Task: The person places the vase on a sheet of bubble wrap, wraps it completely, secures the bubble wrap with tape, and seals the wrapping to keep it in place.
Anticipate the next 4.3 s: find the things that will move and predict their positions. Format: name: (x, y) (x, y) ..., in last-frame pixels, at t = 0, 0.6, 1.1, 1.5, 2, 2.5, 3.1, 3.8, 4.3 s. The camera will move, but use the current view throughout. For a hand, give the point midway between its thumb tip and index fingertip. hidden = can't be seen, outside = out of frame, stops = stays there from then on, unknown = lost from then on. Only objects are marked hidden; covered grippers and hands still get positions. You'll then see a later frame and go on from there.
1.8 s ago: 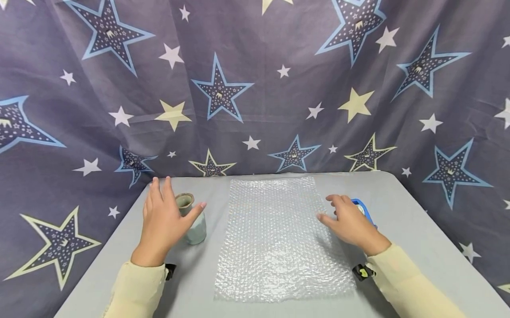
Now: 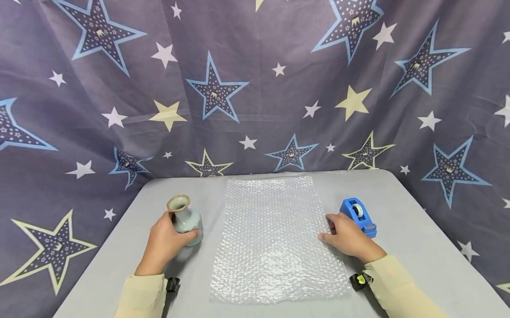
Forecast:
pale green ceramic vase: (186, 223) (194, 218) (198, 212) (215, 209) (242, 207) (260, 215) (274, 226) (285, 243) (291, 253)
left hand: (183, 219) (189, 217) (193, 215) (206, 212) (233, 210) (248, 218) (261, 229) (273, 244) (279, 254)

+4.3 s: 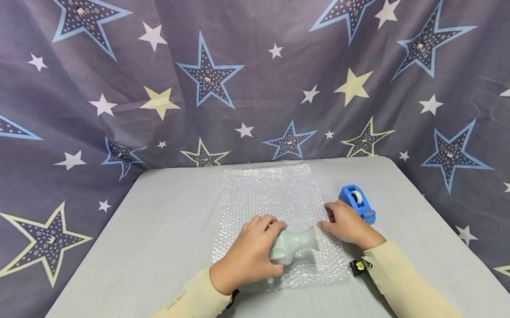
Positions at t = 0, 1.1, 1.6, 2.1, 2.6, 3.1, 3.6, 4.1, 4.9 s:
pale green ceramic vase: (289, 245) (301, 259) (302, 259) (303, 262) (303, 261) (302, 260) (301, 259) (300, 257) (296, 255)
left hand: (277, 244) (288, 257) (290, 258) (289, 264) (287, 260) (285, 255) (281, 256) stops
right hand: (315, 214) (314, 214) (314, 213) (315, 213) (314, 214) (314, 214) (314, 212) (311, 211) (294, 235)

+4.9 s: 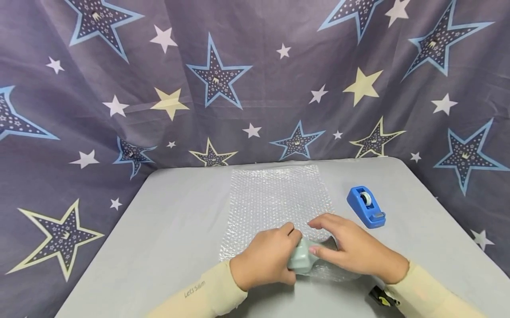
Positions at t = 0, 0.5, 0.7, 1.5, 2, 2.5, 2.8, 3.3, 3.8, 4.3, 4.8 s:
pale green ceramic vase: (304, 255) (301, 253) (301, 252) (300, 251) (299, 251) (298, 249) (297, 248) (295, 247) (295, 247) stops
left hand: (287, 257) (286, 254) (286, 253) (287, 249) (288, 248) (285, 246) (280, 255) (271, 247) (270, 247) (269, 244) (269, 241)
right hand: (302, 236) (298, 251) (298, 251) (297, 252) (295, 247) (296, 246) (296, 246) (296, 246) (296, 245) stops

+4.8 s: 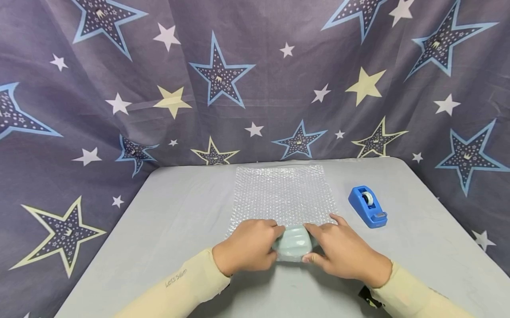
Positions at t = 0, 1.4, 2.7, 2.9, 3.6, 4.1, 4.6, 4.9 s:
left hand: (271, 240) (277, 241) (284, 234) (285, 235) (284, 234) (285, 234) stops
right hand: (297, 240) (298, 238) (297, 237) (297, 239) (297, 239) (296, 237) (296, 231) (297, 228)

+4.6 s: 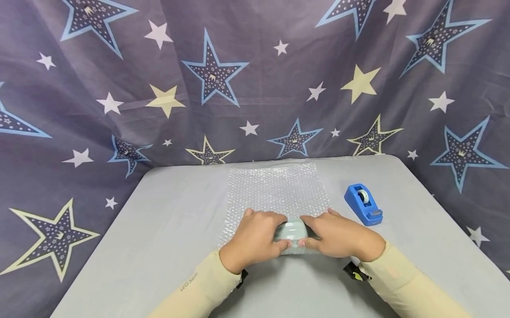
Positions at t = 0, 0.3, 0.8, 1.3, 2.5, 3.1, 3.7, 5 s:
left hand: (281, 232) (281, 230) (281, 228) (280, 224) (279, 222) (279, 221) (278, 218) (275, 222)

